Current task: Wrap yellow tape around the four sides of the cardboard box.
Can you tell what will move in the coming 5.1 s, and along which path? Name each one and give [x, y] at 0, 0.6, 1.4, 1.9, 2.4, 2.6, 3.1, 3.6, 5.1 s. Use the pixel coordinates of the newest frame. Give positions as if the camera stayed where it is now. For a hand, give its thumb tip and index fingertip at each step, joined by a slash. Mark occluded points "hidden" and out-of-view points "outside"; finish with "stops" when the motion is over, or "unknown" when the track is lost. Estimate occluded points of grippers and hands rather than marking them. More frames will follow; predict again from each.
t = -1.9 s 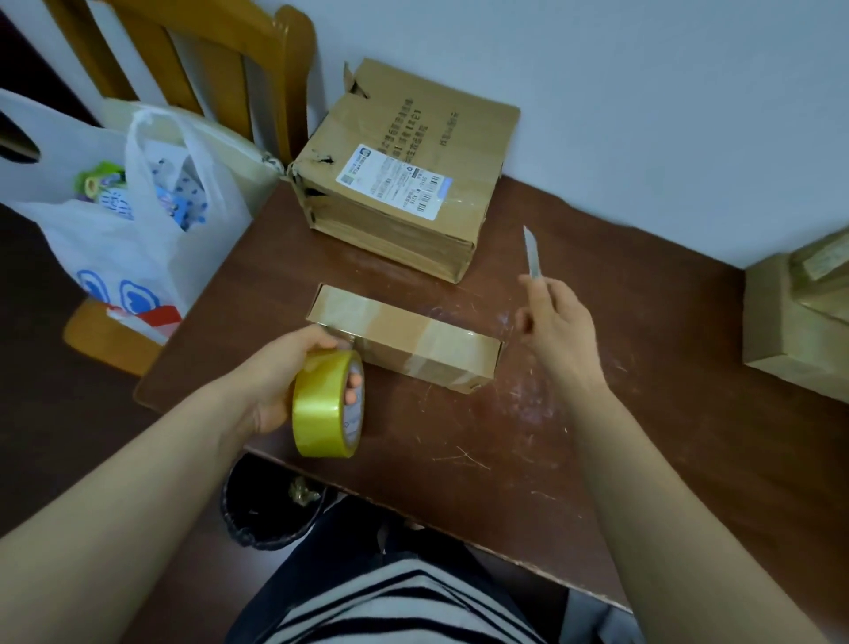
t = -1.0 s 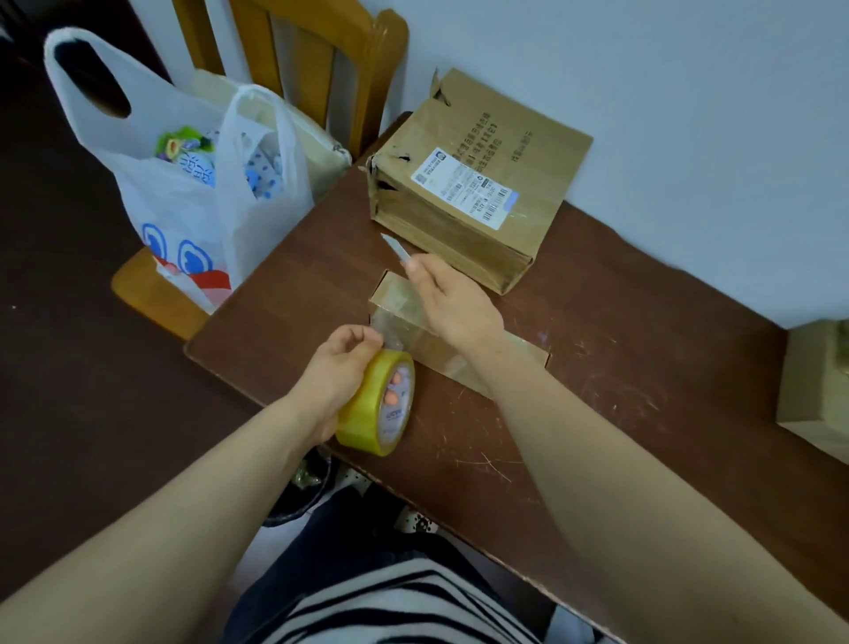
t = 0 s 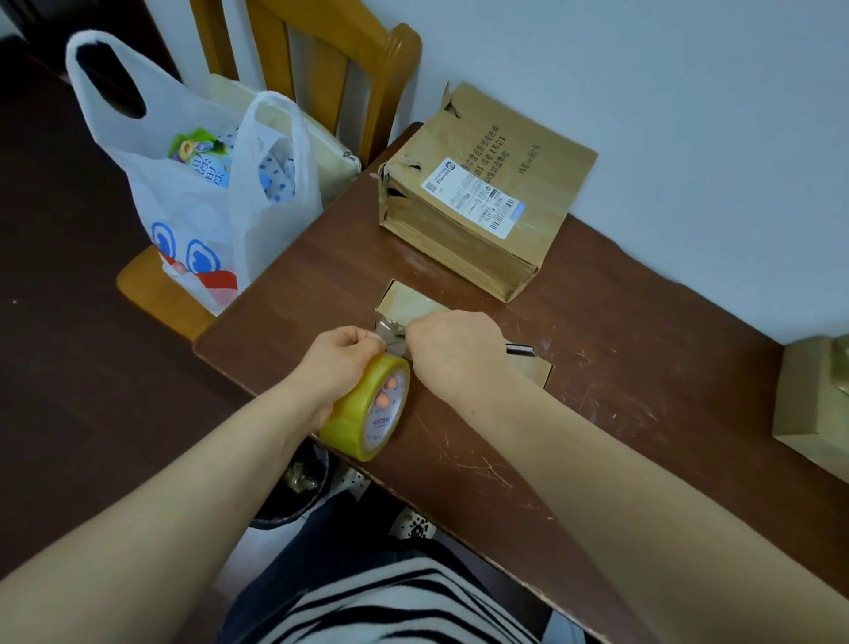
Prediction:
yellow tape roll: [366, 406] [309, 427] [398, 448] [363, 424] [383, 403] [383, 394] [387, 389] [446, 379] [605, 392]
metal utility knife: [517, 349] [527, 335] [591, 469] [594, 445] stops
small flat cardboard box: [422, 323] [422, 323] [422, 323] [467, 376] [480, 382] stops
left hand: [383, 341]/[384, 350] [355, 370]/[357, 378] [452, 398]/[451, 404] [402, 353]/[398, 366] [398, 331]/[401, 343] [397, 324]/[399, 333] [418, 321]/[417, 331] [507, 388]/[514, 346] [680, 360]/[669, 358]
right hand: [428, 337]/[415, 342] [416, 334]/[433, 343] [593, 374]/[602, 380] [475, 358]/[461, 313] [417, 356]/[458, 306] [426, 351]/[449, 311] [449, 318]/[438, 327] [507, 328]/[525, 342] [663, 369]/[691, 334]

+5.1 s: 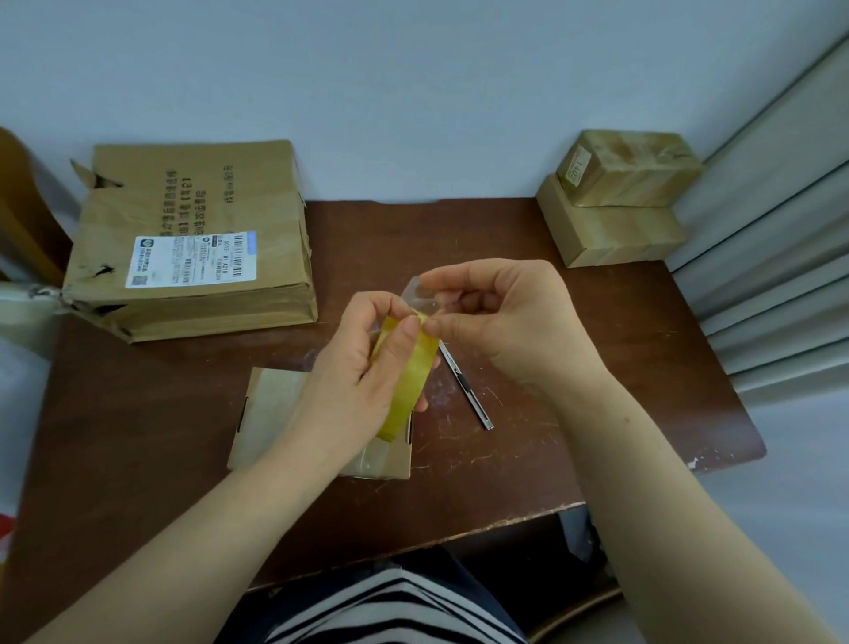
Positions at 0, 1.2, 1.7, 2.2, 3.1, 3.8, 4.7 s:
yellow tape roll: [405, 372] [437, 350] [537, 341] [573, 364] stops
small flat cardboard box: [312, 425] [312, 425] [312, 425] [312, 425] [312, 425] [404, 328] [649, 235]
left hand: [418, 321]/[415, 320] [458, 301]/[441, 286] [531, 325]/[488, 291] [357, 413]/[345, 377] [294, 413]/[265, 366] [320, 293]/[314, 291] [661, 257]/[619, 222]
right hand: [422, 329]/[420, 286] [457, 289]/[448, 285] [521, 379]/[531, 354] [488, 381]/[496, 334] [325, 465]/[342, 359] [493, 297]/[501, 306] [716, 240]/[714, 242]

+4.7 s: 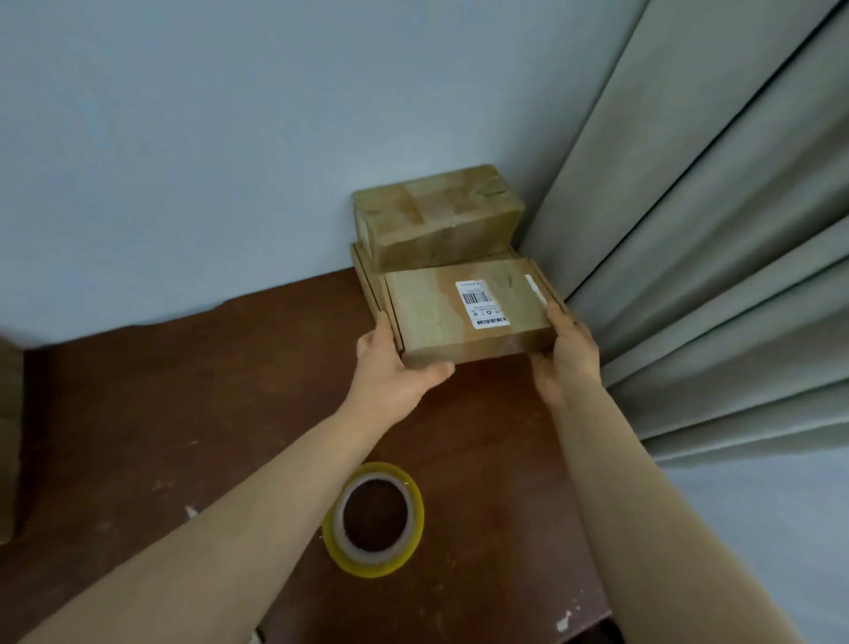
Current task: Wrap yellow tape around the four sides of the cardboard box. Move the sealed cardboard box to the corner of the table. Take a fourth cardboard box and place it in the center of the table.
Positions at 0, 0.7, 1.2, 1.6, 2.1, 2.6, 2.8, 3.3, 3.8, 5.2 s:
small flat cardboard box: [467, 308] [458, 293] [477, 281] [477, 281] [477, 281] [477, 281] [477, 281] [477, 281] [477, 281] hidden
large cardboard box with shipping label: [8, 438] [8, 438] [8, 438] [8, 438] outside outside outside outside outside outside
left hand: [449, 362]/[405, 311] [439, 333]/[393, 298] [283, 372]/[237, 350] outside outside outside outside outside outside outside
right hand: [543, 305]/[546, 305] [549, 284]/[542, 296] [398, 328]/[399, 305] outside outside outside outside/[40, 565] outside outside outside

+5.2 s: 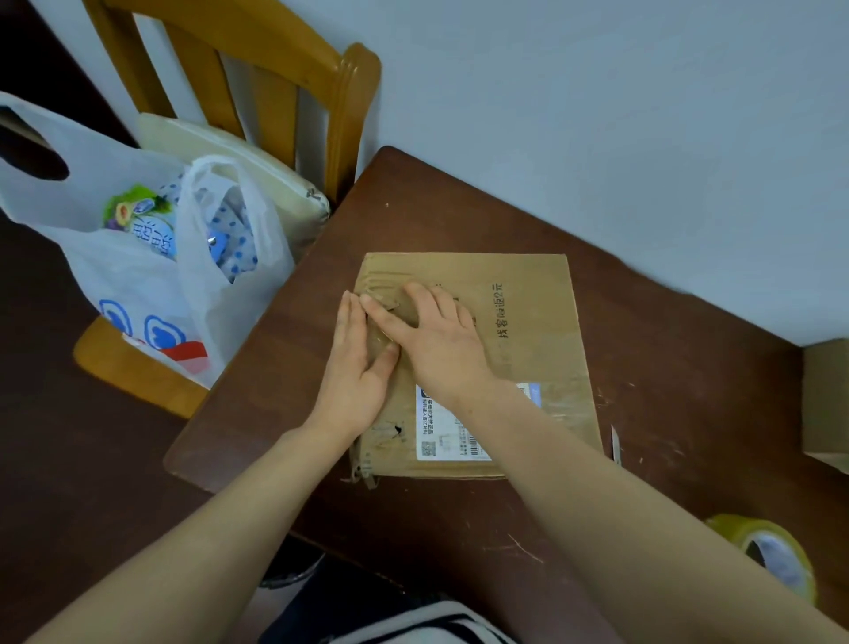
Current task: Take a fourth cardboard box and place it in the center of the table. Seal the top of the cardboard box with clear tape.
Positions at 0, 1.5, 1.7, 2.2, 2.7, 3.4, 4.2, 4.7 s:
yellow tape roll: [767, 558] [767, 558] [767, 558] [767, 558] [767, 558] [767, 558] [761, 566] [791, 579]
left hand: [390, 341]/[353, 289] [346, 409]/[349, 382] [350, 415]/[345, 387] [350, 391]/[339, 367] [382, 287]/[389, 288] [376, 282]/[344, 269] [703, 502]/[710, 455] [817, 540]/[822, 519]
right hand: [407, 337]/[363, 286] [364, 428]/[405, 388] [371, 420]/[403, 388] [403, 408]/[415, 373] [444, 336]/[436, 308] [472, 320]/[458, 289] [720, 577]/[731, 565] [778, 604]/[773, 598]

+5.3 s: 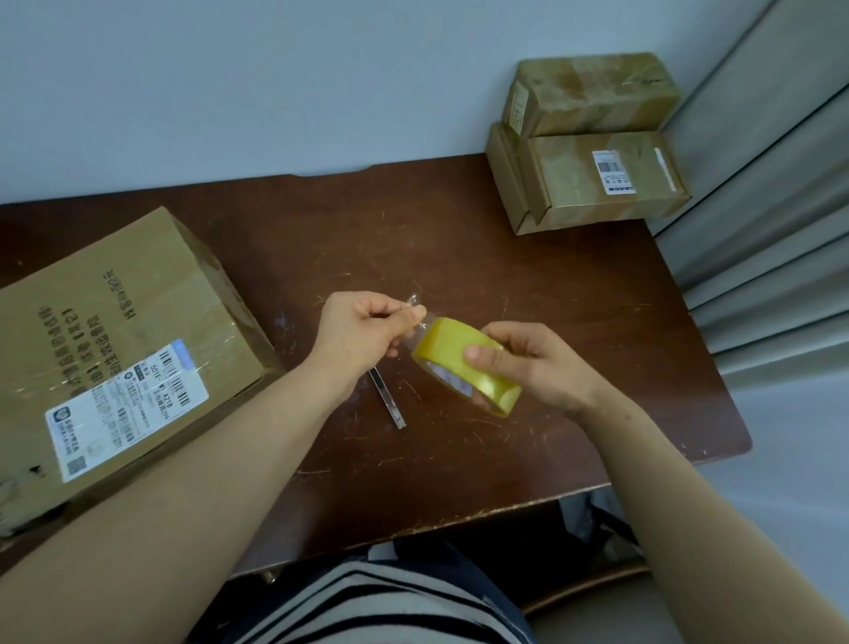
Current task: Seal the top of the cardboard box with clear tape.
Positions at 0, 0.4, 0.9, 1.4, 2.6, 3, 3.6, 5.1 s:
yellow tape roll: [467, 365] [546, 377] [516, 362] [530, 371] [526, 362] stops
metal utility knife: [383, 393] [383, 393] [383, 393] [383, 393] [383, 393] [351, 361] [426, 444] [378, 417]
strip of clear tape: hidden [416, 331] [396, 346] [389, 355] [393, 384] [392, 370] [376, 365] [338, 353]
left hand: [421, 307]/[419, 313] [370, 304]/[367, 312] [341, 325]/[347, 332] [320, 340]/[321, 348] [349, 379]/[352, 381] [360, 365]/[362, 365] [360, 369]/[354, 362] [314, 337]/[320, 346]
right hand: [460, 352]/[465, 366] [505, 345]/[534, 370] [466, 342]/[503, 351] [474, 348]/[524, 361] [452, 425]/[454, 372] [374, 410]/[384, 385] [433, 458]/[431, 474] [385, 421]/[396, 419]

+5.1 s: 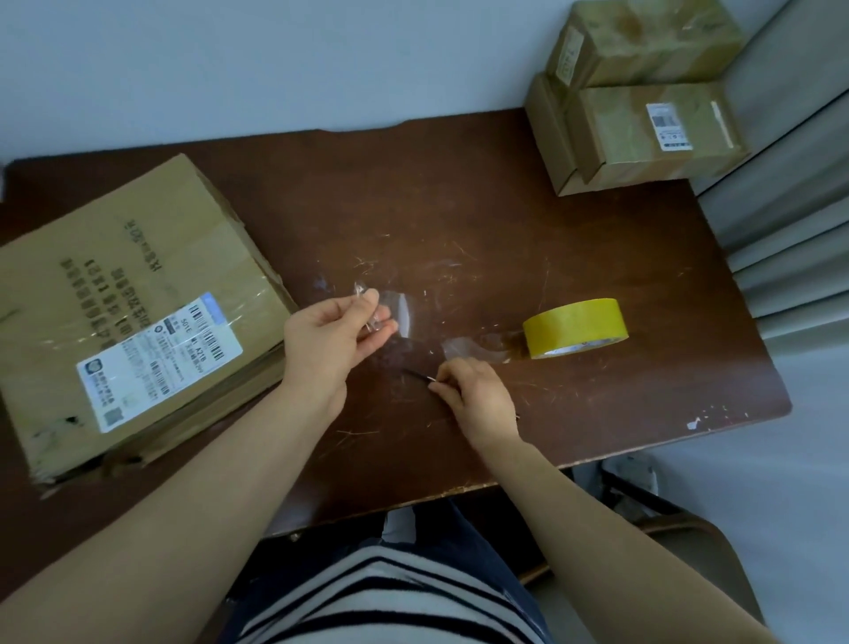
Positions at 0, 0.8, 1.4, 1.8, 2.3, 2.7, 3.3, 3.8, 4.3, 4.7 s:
metal utility knife: [427, 378] [327, 398] hidden hidden hidden hidden hidden hidden hidden hidden
strip of clear tape: [393, 312] [147, 349] outside outside [21, 317] [51, 317] stops
left hand: [372, 295]/[378, 304] [78, 341]/[75, 351] outside outside outside outside/[33, 339] [27, 327]/outside [32, 332]/outside [46, 337]/outside [37, 339]/outside
right hand: [432, 383]/[441, 381] [157, 325]/[159, 325] outside outside [5, 298]/[23, 262] [61, 262]/[53, 242] [49, 335]/[29, 296] [62, 313]/[64, 272] [55, 334]/[44, 297] [43, 339]/[28, 303]

